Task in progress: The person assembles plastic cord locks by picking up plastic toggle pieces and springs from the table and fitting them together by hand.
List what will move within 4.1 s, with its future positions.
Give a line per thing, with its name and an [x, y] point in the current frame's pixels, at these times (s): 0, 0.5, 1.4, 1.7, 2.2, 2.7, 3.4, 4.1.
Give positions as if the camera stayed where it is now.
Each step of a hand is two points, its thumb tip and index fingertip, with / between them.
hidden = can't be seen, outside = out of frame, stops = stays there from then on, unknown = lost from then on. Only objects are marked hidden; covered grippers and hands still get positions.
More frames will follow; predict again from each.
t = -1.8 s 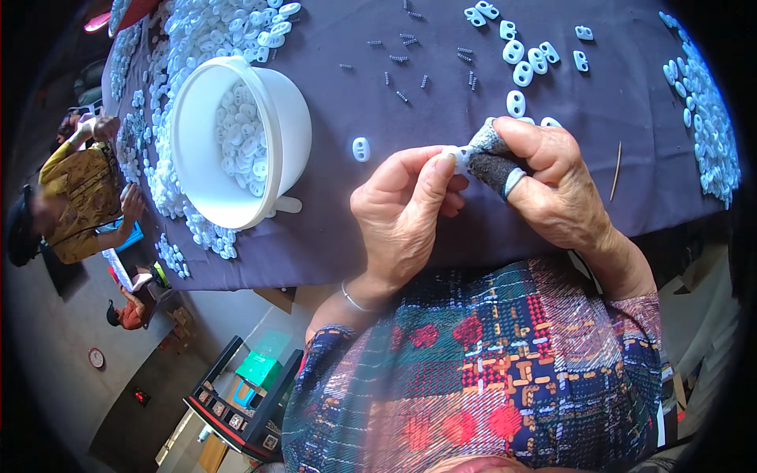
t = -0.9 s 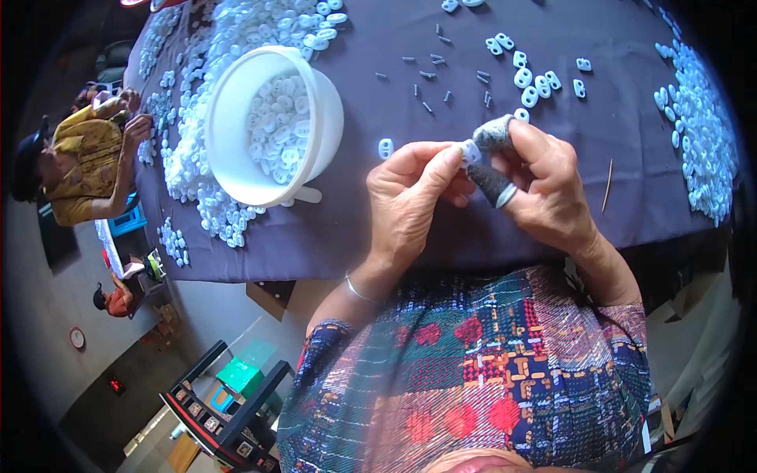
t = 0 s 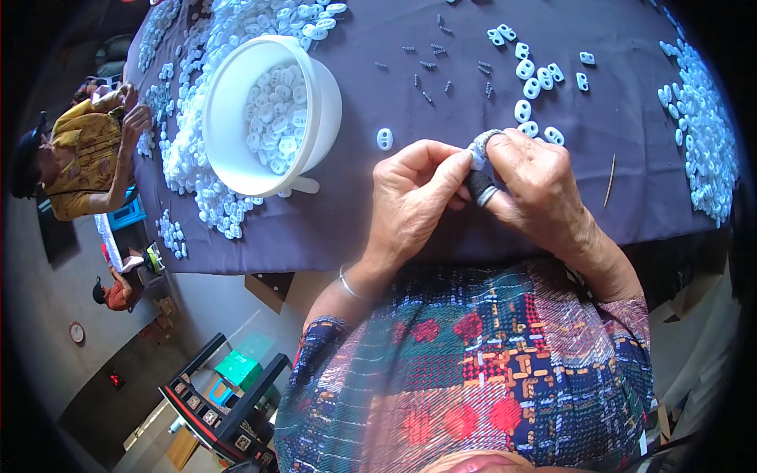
white plastic cord lock: [475, 157] hidden hidden [473, 169] [374, 174] hidden hidden hidden
left hand: [466, 157]/[470, 158] [465, 165]/[468, 165] [464, 174]/[464, 174] [464, 171]/[466, 172] [359, 171]/[361, 169] [266, 134]/[254, 132] [460, 220]/[457, 216] [439, 212]/[438, 208]
right hand: [482, 176]/[489, 154] [479, 182]/[485, 164] [485, 200]/[483, 175] [475, 187]/[476, 158] [478, 193]/[476, 148] [502, 185]/[498, 157] [611, 190]/[619, 184] [543, 141]/[552, 114]

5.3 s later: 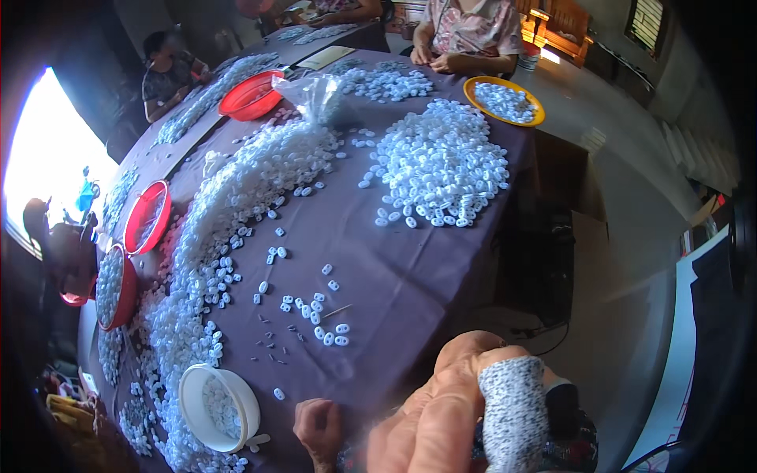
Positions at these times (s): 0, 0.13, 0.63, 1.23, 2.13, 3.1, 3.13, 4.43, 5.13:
left hand: [333, 406]/[327, 406] [336, 404]/[329, 405] [340, 404]/[333, 404] [340, 405]/[333, 404] [336, 403]/[331, 402] [329, 400]/[322, 395] [329, 400]/[322, 396] [315, 397]/[309, 396] [317, 398]/[313, 394]
right hand: [577, 467]/[532, 472] [580, 468]/[539, 465] outside/[537, 457] outside [583, 469]/[562, 472] [632, 395]/[611, 416] [631, 388]/[604, 420] [671, 396]/[649, 389] [648, 420]/[632, 391]

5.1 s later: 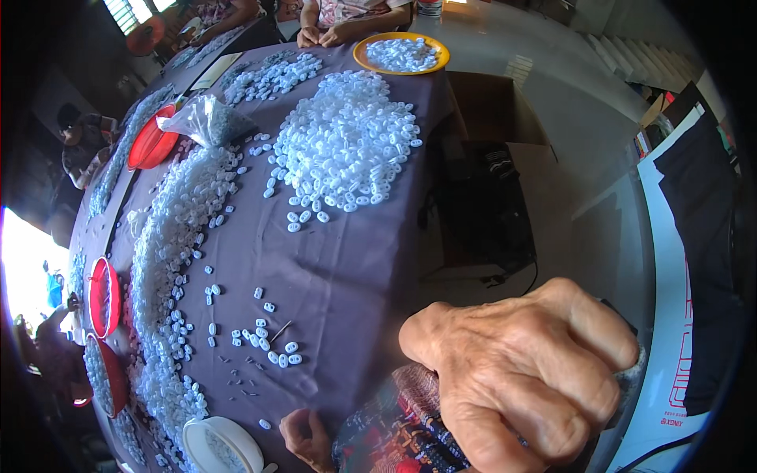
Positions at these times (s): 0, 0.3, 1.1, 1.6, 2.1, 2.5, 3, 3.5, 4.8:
left hand: [306, 413]/[301, 411] [307, 416]/[302, 412] [304, 413]/[299, 410] [317, 414]/[309, 414] [322, 412]/[315, 413] stops
right hand: [617, 444]/[599, 394] [606, 430]/[587, 396] [565, 322]/[541, 396] [510, 361]/[459, 379] [545, 396]/outside [487, 419]/outside [334, 441]/[376, 456] outside [436, 460]/[402, 455]

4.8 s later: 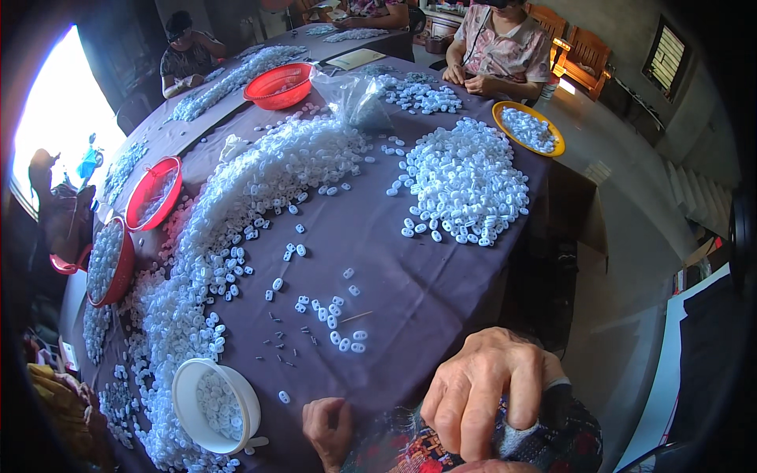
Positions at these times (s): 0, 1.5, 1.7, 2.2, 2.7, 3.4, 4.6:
right hand: [552, 423]/[503, 435] [611, 409]/[532, 441] [612, 412]/[534, 443] [589, 428]/[533, 436] [567, 421]/[522, 422] [571, 404]/[522, 415] [593, 403]/[536, 419]

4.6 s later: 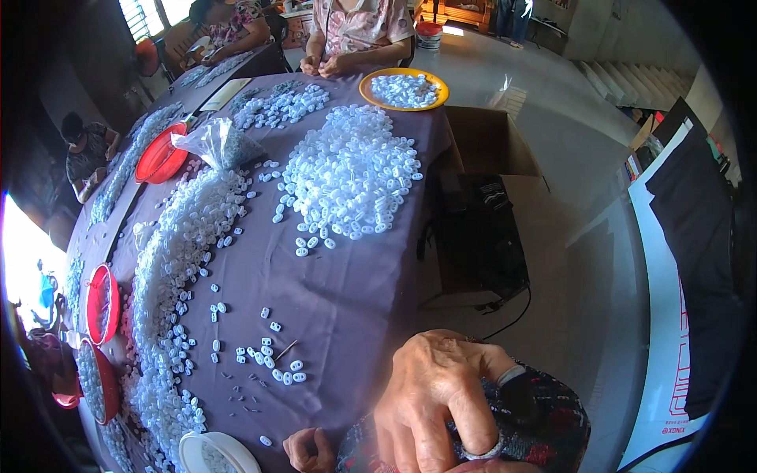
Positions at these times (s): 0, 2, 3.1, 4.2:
right hand: [525, 397]/[465, 419] [541, 378]/[475, 426] [573, 375]/[505, 435] unknown

